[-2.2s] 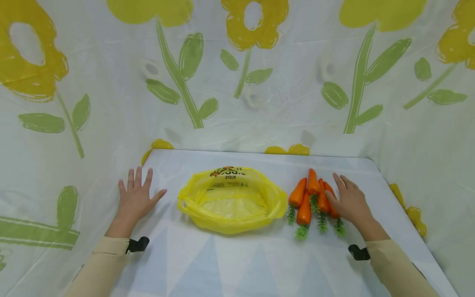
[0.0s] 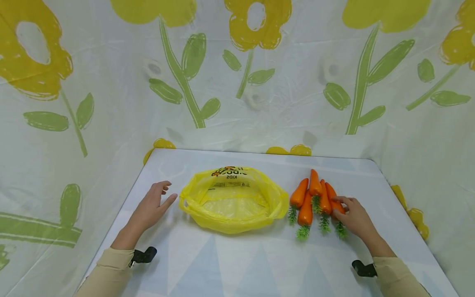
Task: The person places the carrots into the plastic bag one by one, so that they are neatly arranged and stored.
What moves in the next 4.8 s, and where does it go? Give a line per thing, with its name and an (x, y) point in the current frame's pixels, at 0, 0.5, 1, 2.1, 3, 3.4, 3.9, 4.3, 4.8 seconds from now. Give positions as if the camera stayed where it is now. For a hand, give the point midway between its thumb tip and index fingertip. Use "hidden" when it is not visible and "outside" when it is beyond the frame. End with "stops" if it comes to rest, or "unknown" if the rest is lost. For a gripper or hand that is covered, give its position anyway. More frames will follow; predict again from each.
orange toy carrot: (333, 200) (335, 201) (336, 201) (340, 200) (338, 197) (335, 196) (331, 196) (327, 197) (322, 196)
left hand: (171, 192) (182, 193) (189, 195) stops
right hand: (332, 207) (334, 209) (333, 210) (337, 207) (335, 202) (334, 201) (329, 201) (327, 201) (321, 200)

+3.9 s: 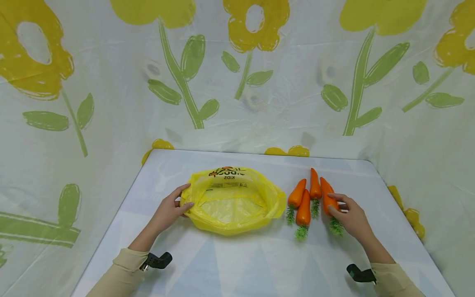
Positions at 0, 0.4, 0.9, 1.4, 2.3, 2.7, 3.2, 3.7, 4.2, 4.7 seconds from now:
orange toy carrot: (328, 196) (325, 197) (319, 196) (311, 195) (295, 194) (287, 195) (276, 198) (265, 196) (255, 195) (248, 193)
right hand: (327, 201) (324, 201) (319, 200) (312, 200) (298, 203) (291, 204) (280, 204) (267, 203) (257, 201) (248, 196)

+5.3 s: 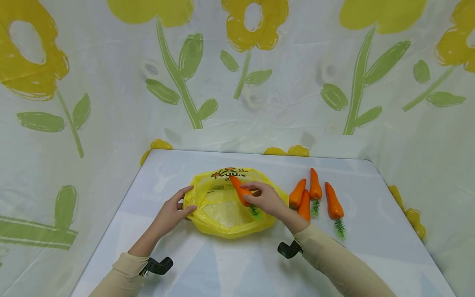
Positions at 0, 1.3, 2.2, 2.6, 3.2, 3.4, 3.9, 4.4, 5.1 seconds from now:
orange toy carrot: (241, 191) (222, 193) (214, 198) stops
right hand: (240, 193) (218, 195) (208, 202) (205, 203) (204, 205) (205, 204) (207, 203) (214, 201) (222, 198)

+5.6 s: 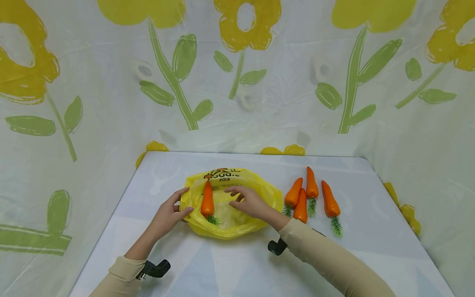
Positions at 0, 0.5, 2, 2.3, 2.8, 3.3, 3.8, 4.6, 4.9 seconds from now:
right hand: (225, 199) (232, 197) (264, 187) (269, 187) (279, 188) (291, 189) (302, 189) (314, 192) (319, 193)

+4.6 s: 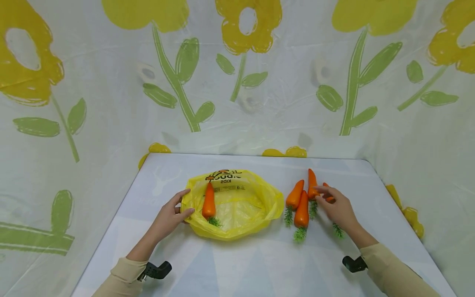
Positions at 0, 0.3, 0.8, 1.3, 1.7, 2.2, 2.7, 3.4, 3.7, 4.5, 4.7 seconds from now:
right hand: (315, 193) (321, 194) (327, 197) (328, 202) (326, 204) (325, 205) (324, 205) stops

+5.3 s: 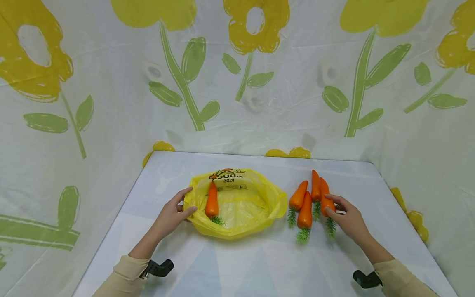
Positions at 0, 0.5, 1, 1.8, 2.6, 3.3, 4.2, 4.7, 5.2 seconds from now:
orange toy carrot: (327, 199) (325, 199) (321, 199) (313, 197) (306, 196) (296, 195) (278, 195) (269, 194) (259, 195)
right hand: (324, 202) (324, 203) (320, 203) (312, 202) (305, 202) (296, 201) (280, 201) (271, 201) (260, 201)

